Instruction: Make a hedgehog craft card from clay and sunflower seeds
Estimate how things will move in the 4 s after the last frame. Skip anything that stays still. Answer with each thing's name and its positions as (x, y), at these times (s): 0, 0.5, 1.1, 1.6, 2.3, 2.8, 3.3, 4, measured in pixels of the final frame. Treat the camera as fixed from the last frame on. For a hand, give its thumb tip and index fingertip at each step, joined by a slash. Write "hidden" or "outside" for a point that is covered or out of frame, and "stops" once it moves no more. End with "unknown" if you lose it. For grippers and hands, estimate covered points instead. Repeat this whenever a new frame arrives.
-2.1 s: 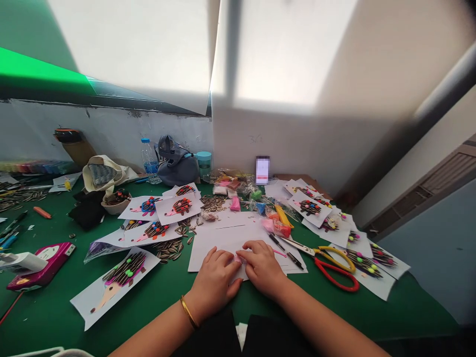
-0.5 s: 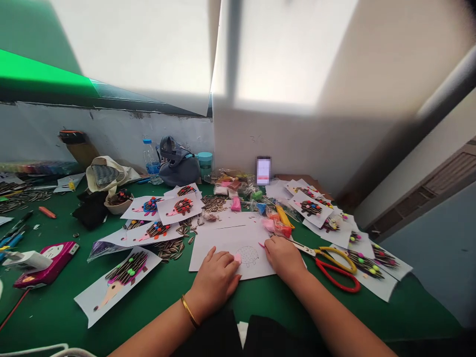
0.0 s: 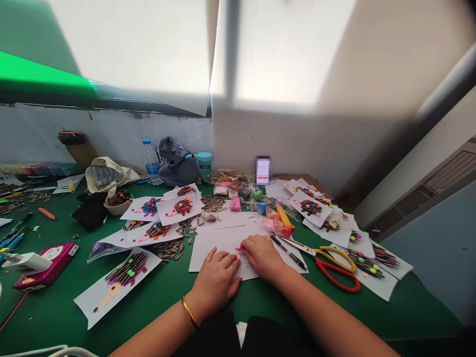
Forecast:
pink clay sculpting tool: (242, 250) (240, 254) (240, 253) (251, 258) (246, 245) (244, 255) (247, 256) (258, 248)
white card with hedgehog outline and pink clay: (242, 260) (242, 260) (242, 260) (244, 258) (239, 253) stops
right hand: (245, 249)/(243, 250) (244, 250)/(242, 253) (245, 250)/(242, 253) (258, 255)/(254, 257) (251, 246)/(248, 248) (247, 254)/(247, 257) (251, 255)/(250, 259) (265, 252)/(257, 245)

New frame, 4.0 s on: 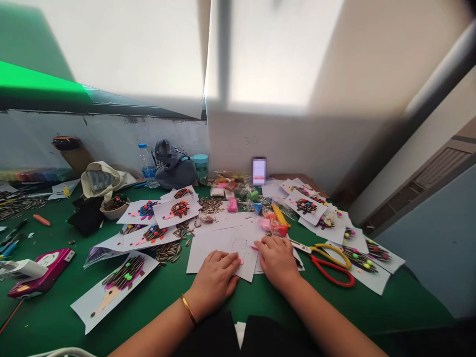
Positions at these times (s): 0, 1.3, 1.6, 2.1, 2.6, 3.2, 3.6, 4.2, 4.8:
pink clay sculpting tool: (255, 248) hidden hidden (257, 248) (254, 249) (244, 256) (243, 256) (251, 247) (247, 251)
left hand: (235, 277)/(244, 262) (235, 277)/(245, 261) (235, 277)/(246, 261) (235, 276)/(245, 261) (234, 277)/(244, 261) (236, 278)/(246, 261) (236, 277)/(246, 261) (228, 270)/(236, 255) (239, 269)/(249, 260)
right hand: (262, 252)/(254, 245) (250, 267)/(241, 259) (253, 263)/(241, 255) (259, 247)/(259, 250) (259, 250)/(256, 251) (249, 256)/(246, 257) (249, 256)/(244, 257) (260, 251)/(252, 249) (252, 250)/(248, 251)

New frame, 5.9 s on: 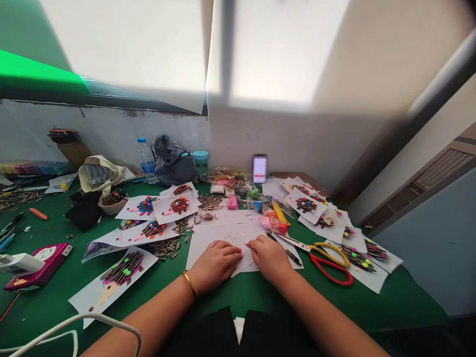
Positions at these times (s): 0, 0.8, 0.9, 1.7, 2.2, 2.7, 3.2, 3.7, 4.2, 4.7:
pink clay sculpting tool: (248, 245) (249, 251) (249, 249) (253, 246) (254, 246) (254, 245) (254, 245) (241, 255) stops
left hand: (237, 265)/(246, 258) (237, 265)/(246, 258) (236, 266)/(245, 257) (237, 265)/(243, 254) (237, 265)/(245, 255) (235, 268)/(242, 251) (234, 268)/(239, 245) (230, 267)/(237, 254) stops
right hand: (252, 247)/(248, 247) (252, 252)/(248, 253) (254, 249)/(251, 251) (260, 249)/(252, 246) (253, 262)/(242, 255) (252, 265)/(240, 256) (259, 245)/(259, 246) (252, 254)/(246, 255) (245, 257)/(247, 261) (244, 256)/(244, 259)

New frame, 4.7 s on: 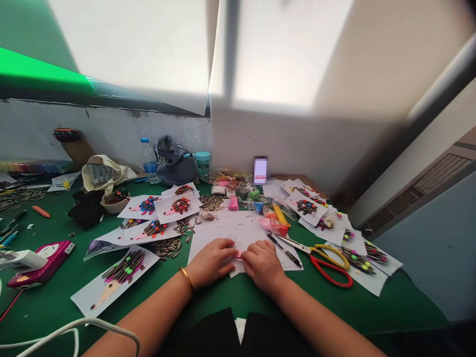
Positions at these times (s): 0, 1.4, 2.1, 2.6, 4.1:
pink clay sculpting tool: (239, 257) (239, 260) (245, 256) (256, 238) (259, 241)
left hand: (231, 268)/(239, 253) (226, 263)/(242, 260) (230, 265)/(242, 257) (225, 259)/(243, 249) (229, 261)/(242, 256)
right hand: (245, 256)/(245, 260) (243, 260)/(246, 265) (250, 258)/(250, 262) (267, 247)/(258, 240) (250, 269)/(240, 264)

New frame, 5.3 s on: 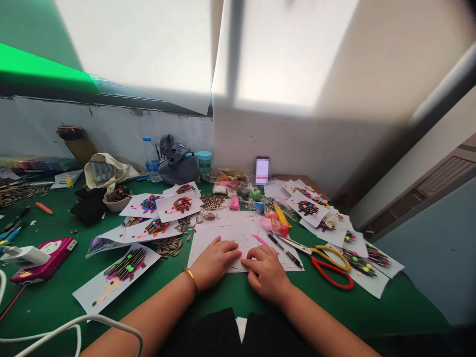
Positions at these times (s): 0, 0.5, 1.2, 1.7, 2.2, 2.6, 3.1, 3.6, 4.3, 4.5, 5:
pink clay sculpting tool: (260, 241) (260, 241) (260, 241) (260, 241) (260, 241) (260, 241) (260, 241) (258, 244) (256, 237) (240, 251) (236, 255)
left hand: (231, 260)/(243, 255) (231, 260)/(243, 255) (230, 259)/(243, 255) (231, 259)/(243, 255) (230, 260)/(243, 255) (230, 260)/(243, 255) (219, 245)/(230, 241) (236, 267)/(231, 248) (239, 265)/(234, 246) (234, 268)/(234, 244) (232, 268)/(234, 245)
right hand: (252, 267)/(241, 263) (251, 269)/(239, 262) (253, 264)/(241, 259) (254, 267)/(242, 264) (253, 266)/(241, 259) (252, 265)/(241, 259) (253, 265)/(244, 258) (261, 250)/(261, 250) (262, 240)/(261, 243) (251, 249)/(244, 252) (240, 252)/(242, 255)

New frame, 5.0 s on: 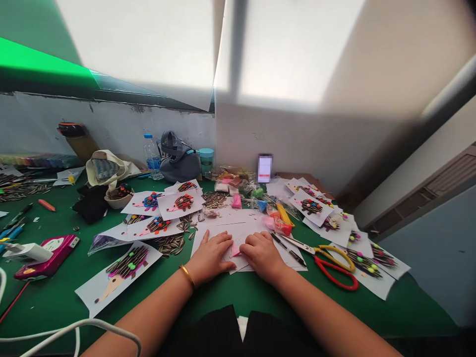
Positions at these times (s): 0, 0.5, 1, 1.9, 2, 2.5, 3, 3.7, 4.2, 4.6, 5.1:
right hand: (242, 251)/(244, 254) (241, 251)/(243, 254) (238, 253)/(240, 255) (238, 256)/(240, 258) (239, 255)/(240, 257) (241, 252)/(241, 255) (240, 255)/(240, 257) (247, 248)/(246, 252) (250, 249)/(247, 252) (245, 261)/(237, 261) (243, 261)/(234, 261)

